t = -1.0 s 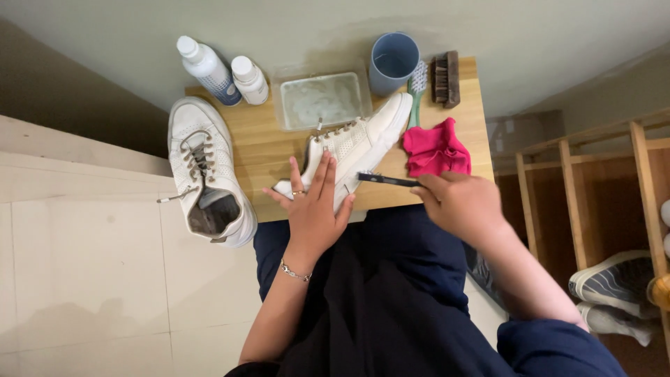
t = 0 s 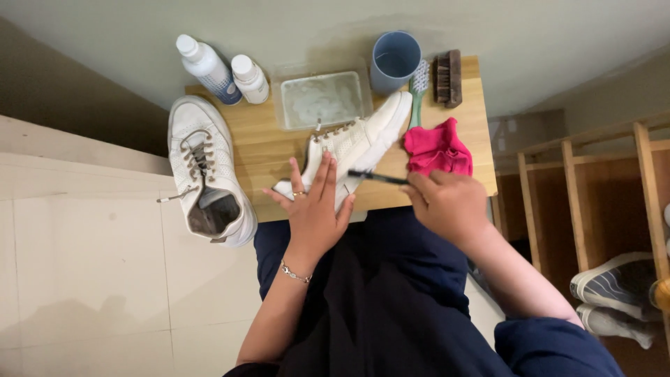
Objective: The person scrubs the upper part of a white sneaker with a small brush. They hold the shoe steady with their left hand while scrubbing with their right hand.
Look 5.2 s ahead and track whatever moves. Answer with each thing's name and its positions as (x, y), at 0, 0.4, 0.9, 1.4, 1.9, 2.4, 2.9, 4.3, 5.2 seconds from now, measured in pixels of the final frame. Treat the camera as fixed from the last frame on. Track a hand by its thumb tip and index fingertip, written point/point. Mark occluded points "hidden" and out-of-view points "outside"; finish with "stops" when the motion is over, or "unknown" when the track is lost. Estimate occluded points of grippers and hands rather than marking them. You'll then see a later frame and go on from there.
small black toothbrush: (385, 179) (384, 178) (406, 169) (404, 158) (408, 166) (421, 152) (419, 144) (409, 156) (394, 174)
right hand: (409, 186)/(411, 178) (406, 187)/(409, 178) (430, 179)/(434, 170) (425, 170)/(431, 160) (430, 179)/(435, 169) (443, 167)/(452, 157) (442, 159)/(447, 151) (430, 172)/(437, 162) (415, 186)/(419, 178)

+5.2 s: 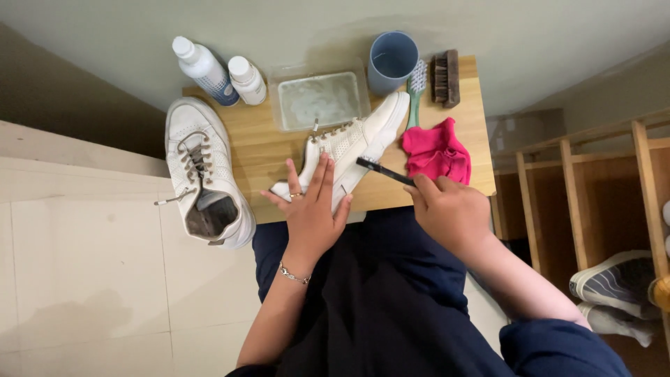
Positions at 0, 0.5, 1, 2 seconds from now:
small black toothbrush: (392, 174) (399, 173) (392, 171) (408, 173)
right hand: (413, 186)/(417, 178) (422, 187)/(427, 178) (416, 185)/(419, 176) (438, 187)/(438, 173)

